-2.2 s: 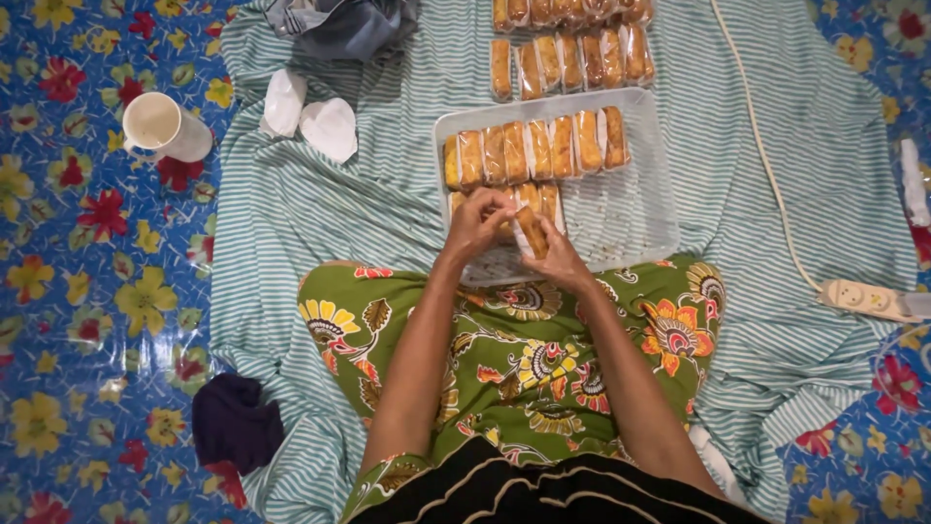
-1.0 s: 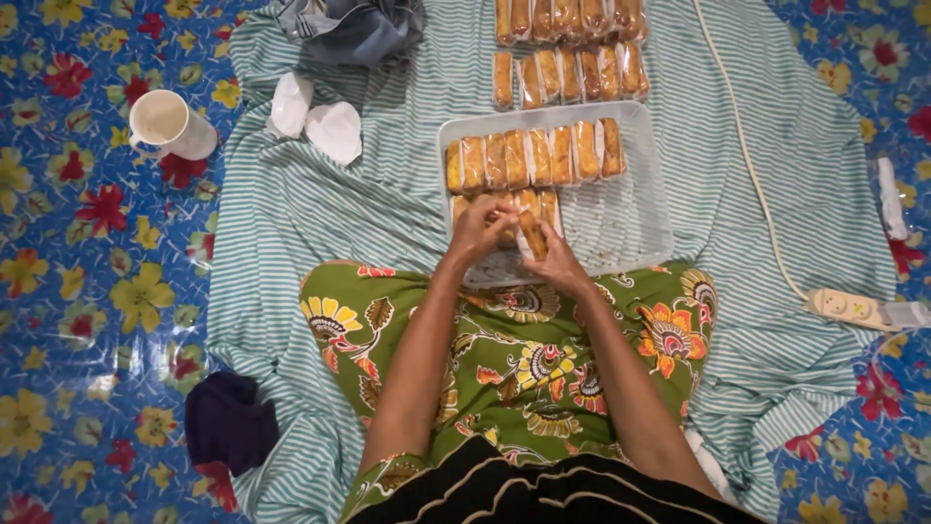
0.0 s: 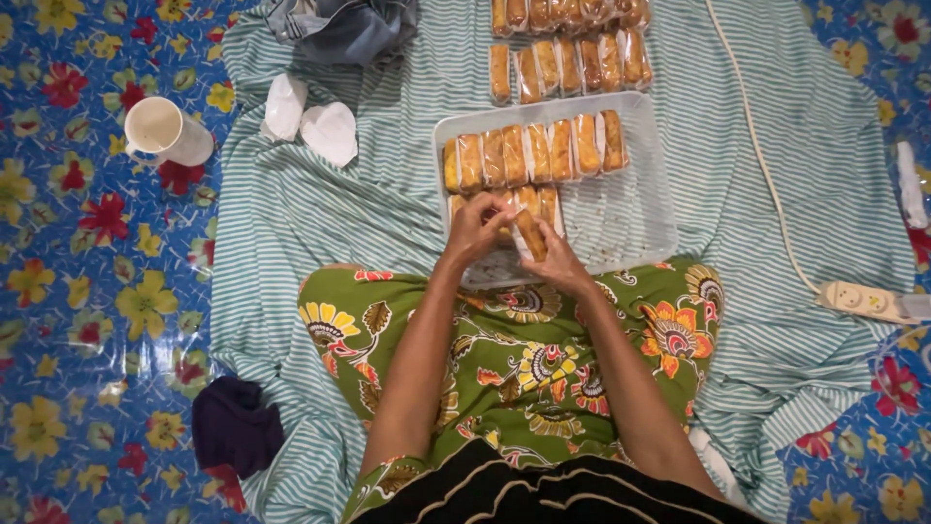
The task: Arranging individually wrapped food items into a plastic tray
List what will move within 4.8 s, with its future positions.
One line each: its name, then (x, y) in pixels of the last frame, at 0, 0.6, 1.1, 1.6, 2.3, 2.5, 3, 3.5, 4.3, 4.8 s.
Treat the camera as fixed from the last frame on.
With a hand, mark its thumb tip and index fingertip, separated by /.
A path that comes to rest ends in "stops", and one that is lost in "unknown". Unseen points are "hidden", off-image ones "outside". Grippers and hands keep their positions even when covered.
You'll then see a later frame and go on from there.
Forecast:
plastic-wrapped golden cake bar: (529, 234) (530, 235) (530, 233) (529, 234) (529, 234) (529, 233) (531, 235) (534, 230) (576, 212) (572, 214)
left hand: (513, 213)/(508, 209) (515, 217)/(512, 210) (501, 203)/(500, 199) (508, 209)/(506, 208) (511, 210)/(508, 207) (506, 205)/(505, 205) (513, 216)/(512, 210) (495, 200)/(496, 198) (505, 202)/(503, 198) (507, 201)/(505, 197)
right hand: (514, 274)/(522, 224) (515, 275)/(522, 224) (515, 274)/(525, 224) (515, 275)/(524, 224) (515, 274)/(523, 223) (514, 272)/(523, 222) (514, 275)/(522, 225) (519, 268)/(532, 220) (576, 220)/(585, 204) (571, 222)/(583, 206)

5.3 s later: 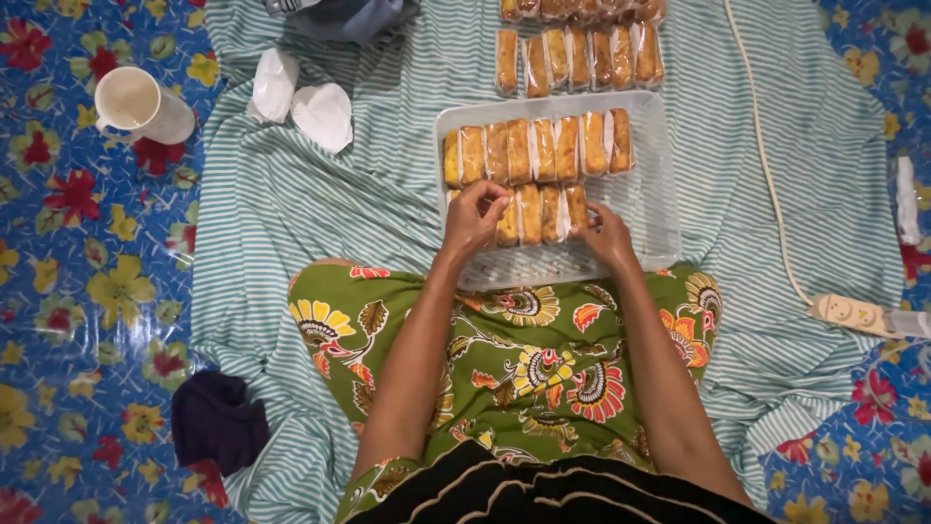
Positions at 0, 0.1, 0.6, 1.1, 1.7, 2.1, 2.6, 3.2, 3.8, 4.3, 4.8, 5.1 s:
plastic-wrapped golden cake bar: (506, 61) (506, 61) (506, 61) (506, 61) (504, 50) (503, 50) (494, 51) (528, 200) (522, 227) (520, 226) (526, 220) (526, 222)
left hand: (506, 198)/(505, 194) (507, 198)/(505, 194) (515, 212)/(515, 201) (517, 216)/(519, 208) (522, 206)/(528, 201) (525, 205)/(527, 200) (520, 206)/(525, 202) (517, 193)/(511, 184) (524, 224)/(512, 210) (514, 204)/(507, 191) (518, 211)/(518, 193) (518, 209)/(516, 194)
right hand: (569, 232)/(583, 204) (570, 231)/(582, 204) (585, 212)/(598, 188) (564, 130)/(565, 106) (498, 70)/(516, 55) (489, 80)/(516, 25) (499, 65)/(493, 65) (523, 222)/(535, 180) (505, 267)/(516, 239) (504, 260)/(516, 235) (513, 262)/(523, 223) (509, 265)/(518, 221)

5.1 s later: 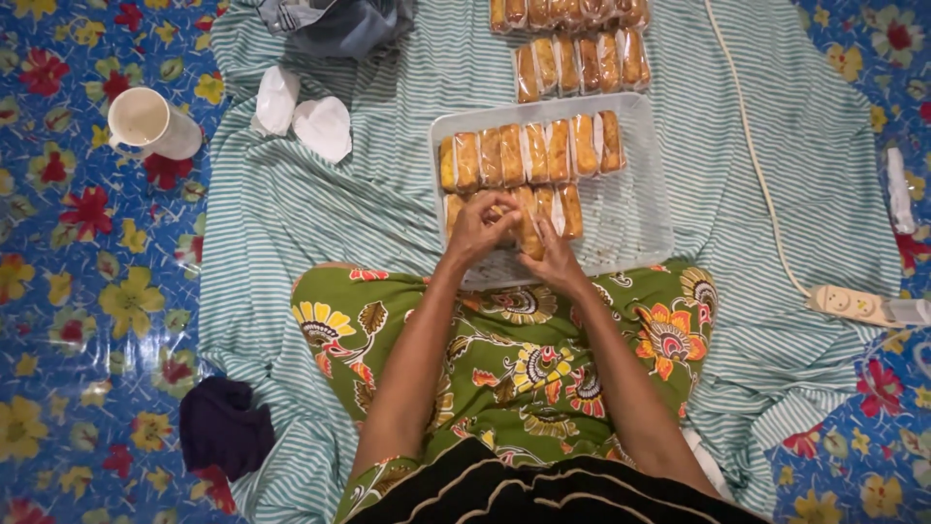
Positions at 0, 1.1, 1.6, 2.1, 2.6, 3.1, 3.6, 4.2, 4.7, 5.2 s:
left hand: (519, 214)/(518, 200) (513, 215)/(503, 215) (507, 215)/(512, 200) (513, 214)/(515, 206) (513, 219)/(515, 209) (498, 218)/(510, 211) (487, 223)/(512, 210) (490, 224)/(513, 217) (491, 215)/(507, 199) (506, 210)/(504, 205)

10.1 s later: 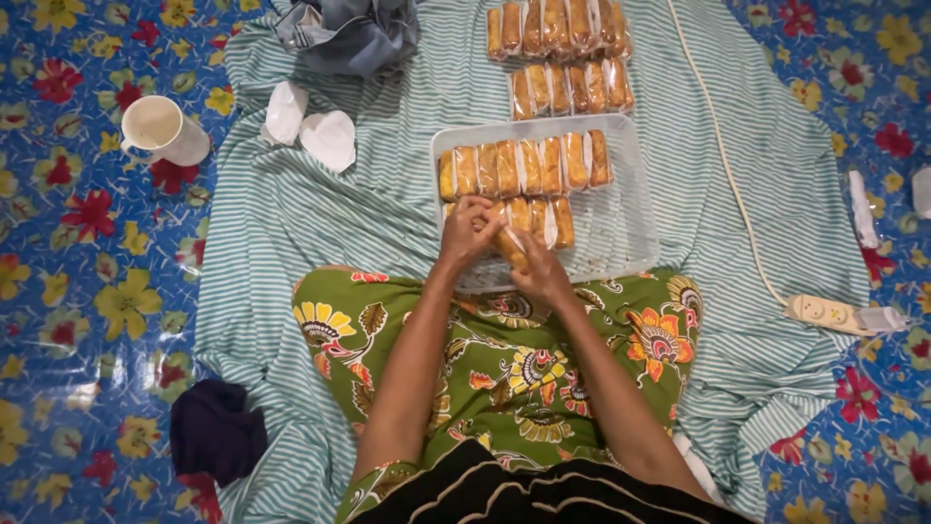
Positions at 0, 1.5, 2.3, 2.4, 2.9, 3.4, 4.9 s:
plastic-wrapped golden cake bar: (508, 245) (509, 246) (510, 244) (510, 245) (511, 245) (510, 243) (523, 230)

